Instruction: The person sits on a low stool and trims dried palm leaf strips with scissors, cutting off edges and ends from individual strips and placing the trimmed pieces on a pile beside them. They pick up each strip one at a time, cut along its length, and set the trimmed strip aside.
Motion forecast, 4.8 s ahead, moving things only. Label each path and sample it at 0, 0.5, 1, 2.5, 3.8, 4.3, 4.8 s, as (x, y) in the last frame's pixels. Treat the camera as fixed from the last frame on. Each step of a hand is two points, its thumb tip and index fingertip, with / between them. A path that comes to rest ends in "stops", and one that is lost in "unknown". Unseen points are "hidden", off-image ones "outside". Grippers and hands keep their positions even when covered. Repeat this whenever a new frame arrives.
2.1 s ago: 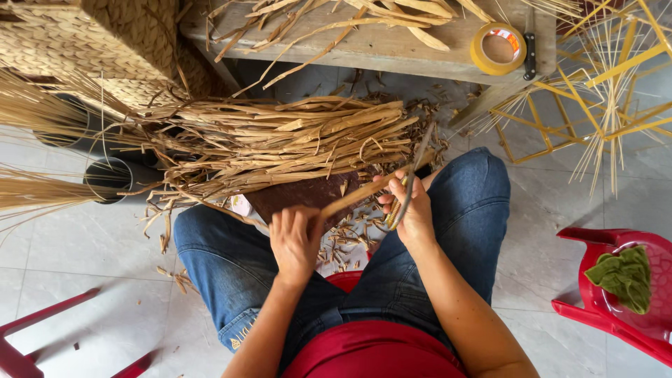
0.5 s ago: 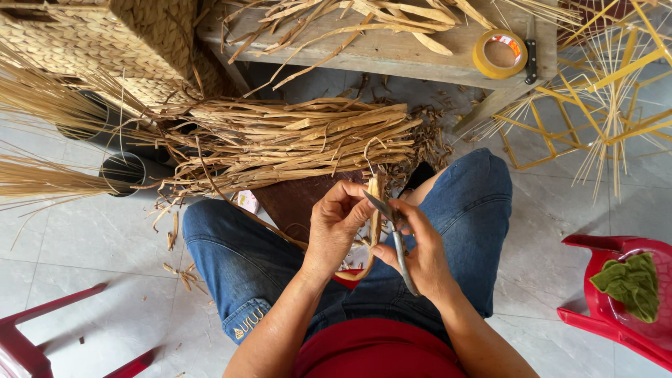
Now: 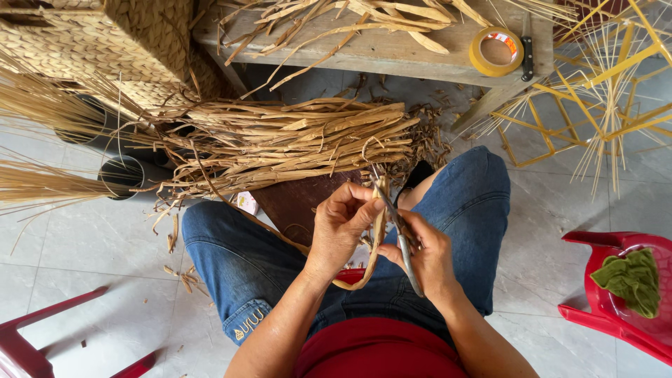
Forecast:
metal scissors: (397, 223) (422, 217) (551, 205) (421, 212) hidden (369, 146) (394, 147)
dried palm leaf strip: (352, 286) (356, 275) (420, 241) (378, 277) hidden hidden hidden
left hand: (379, 202)/(378, 201) (393, 207)/(392, 202) (384, 234)/(401, 222) (364, 215)/(372, 215) (247, 186)/(256, 178) (288, 163)/(286, 154) (299, 155)/(294, 142)
right hand: (376, 249)/(391, 216) (390, 244)/(404, 215) (510, 221)/(517, 198) (416, 240)/(415, 202) unknown

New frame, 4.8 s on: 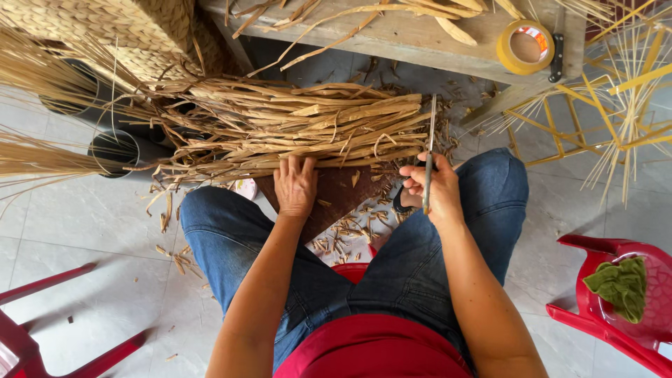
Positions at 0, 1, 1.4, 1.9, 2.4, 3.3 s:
metal scissors: (429, 158) (446, 182) (439, 196) (520, 207) (523, 214) (445, 232)
dried palm leaf strip: (296, 166) (342, 229) (354, 243) (363, 245) (370, 250) (366, 257)
left hand: (322, 157)/(318, 143) (342, 232)/(338, 224) (394, 241)/(384, 221) (405, 230)/(415, 207) (396, 242)/(394, 231) (409, 214)/(413, 209)
right hand: (407, 156)/(413, 140) (426, 185)/(434, 170) (412, 211)/(425, 196) (484, 216)/(505, 200) (480, 221)/(505, 203) (410, 261)/(432, 212)

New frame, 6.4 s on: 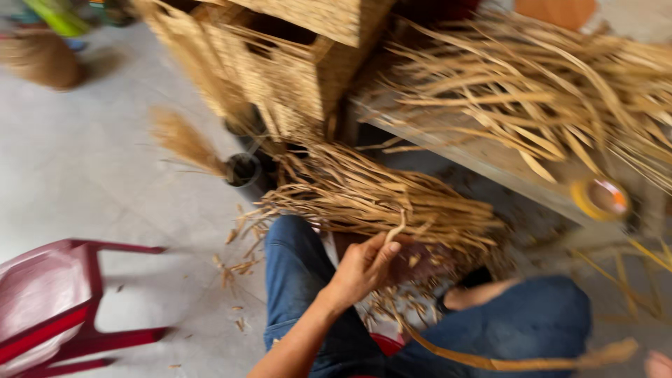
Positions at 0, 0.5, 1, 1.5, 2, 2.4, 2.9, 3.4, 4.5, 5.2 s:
metal scissors: hidden (476, 307) (488, 327) (482, 303) (582, 133) (482, 235) (508, 265) (508, 294) (557, 340) (541, 314)
dried palm leaf strip: (441, 353) (446, 359) (450, 355) (430, 283) hidden hidden hidden hidden hidden hidden
dried palm leaf strip: hidden hidden hidden hidden hidden hidden hidden (441, 309) (462, 314) (442, 333)
left hand: (396, 245)/(407, 241) (432, 279)/(429, 269) (410, 254)/(418, 251) (327, 214)/(335, 196) (363, 240)/(362, 228) (400, 212)/(403, 202) (414, 221)/(406, 220) (438, 315)/(432, 309) (335, 307)/(334, 300) (420, 365)/(423, 335)
right hand: (619, 340)/(667, 321) (459, 346)/(480, 295) (468, 345)/(481, 316) (490, 325)/(489, 297) (549, 120)/(557, 116) (466, 223)/(480, 210) (485, 245)/(498, 233) (490, 272)/(481, 269) (584, 286)/(596, 282) (505, 302)/(499, 298)

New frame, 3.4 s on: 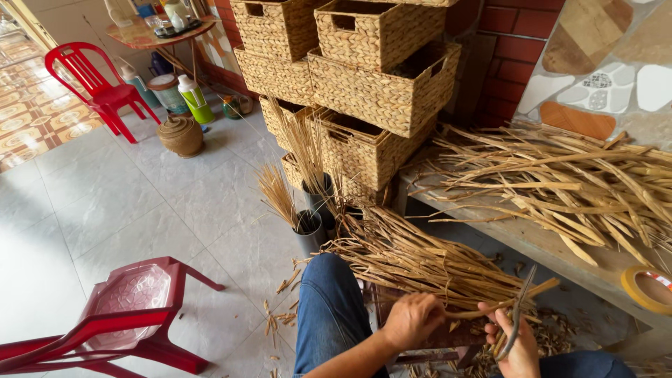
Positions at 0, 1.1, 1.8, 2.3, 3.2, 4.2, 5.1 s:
metal scissors: (517, 312) (565, 360) (550, 336) (567, 357) (570, 363) (521, 361) (518, 358)
dried palm leaf strip: (457, 314) (473, 315) (461, 350) outside outside (448, 377) outside
left hand: (452, 312)/(447, 305) (371, 290)/(371, 287) (431, 330)/(435, 306) outside/(492, 366) outside/(489, 371) (487, 339)/(485, 339) (491, 340)/(489, 343)
right hand: (500, 290)/(494, 290) (583, 308)/(594, 307) (517, 322)/(513, 323) (525, 351)/(547, 340) (530, 361)/(549, 348) (497, 375)/(517, 344) (495, 368)/(509, 340)

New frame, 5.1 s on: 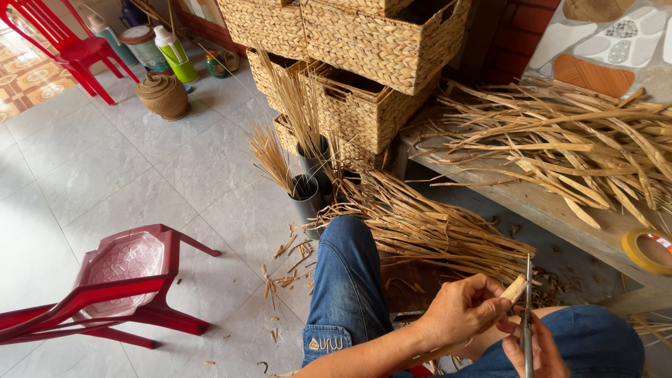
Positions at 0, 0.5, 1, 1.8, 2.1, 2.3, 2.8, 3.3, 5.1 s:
metal scissors: (527, 317) (529, 318) (527, 320) (532, 320) (533, 320) (533, 323) (507, 329) (509, 332) hidden
dried palm leaf strip: (446, 349) (445, 350) (444, 351) (446, 352) (446, 352) (463, 342) (435, 351) (438, 358) (462, 309)
left hand: (506, 301)/(503, 304) (507, 299)/(502, 300) (505, 299)/(501, 300) (513, 300)/(509, 301) (511, 300)/(508, 301) (512, 297)/(511, 295) (496, 297)/(500, 297) (500, 307)/(503, 303) (449, 282)/(469, 293)
right hand: (503, 327)/(517, 300) (503, 332)/(516, 303) (502, 335)/(515, 306) (507, 337)/(530, 308) (508, 338)/(529, 311) (506, 346)/(530, 313) (481, 347)/(513, 315) (478, 349)/(511, 319) unknown

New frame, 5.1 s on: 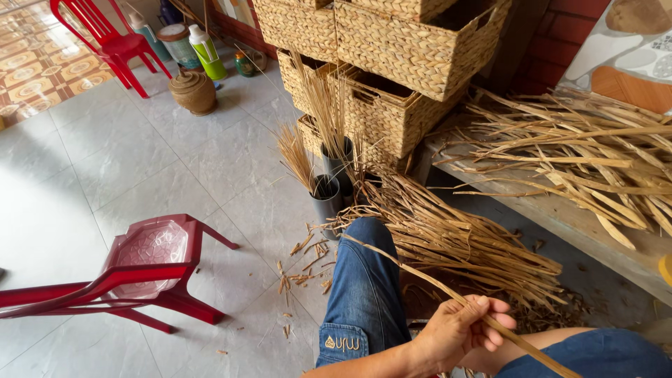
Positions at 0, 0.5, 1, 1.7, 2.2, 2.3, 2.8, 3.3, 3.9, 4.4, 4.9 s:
metal scissors: hidden hidden hidden (561, 352) (543, 318) (538, 316) (559, 235) (589, 117) (602, 214) (610, 218) (569, 213)
dried palm leaf strip: (494, 323) (504, 328) (489, 337) (515, 377) (513, 372) (519, 359) (524, 200) (580, 157) hidden hidden hidden
dried palm leaf strip: hidden hidden hidden hidden hidden hidden hidden hidden (478, 209) (496, 197) (509, 229)
left hand: (480, 295)/(502, 308) (446, 276)/(465, 281) (418, 242)/(431, 227) (478, 304)/(499, 274) (486, 293)/(497, 281) (479, 269)/(489, 265) (435, 167)/(443, 165) (467, 194)/(468, 195) (488, 214)/(488, 205) (491, 202)/(478, 206) (501, 247)/(500, 246)

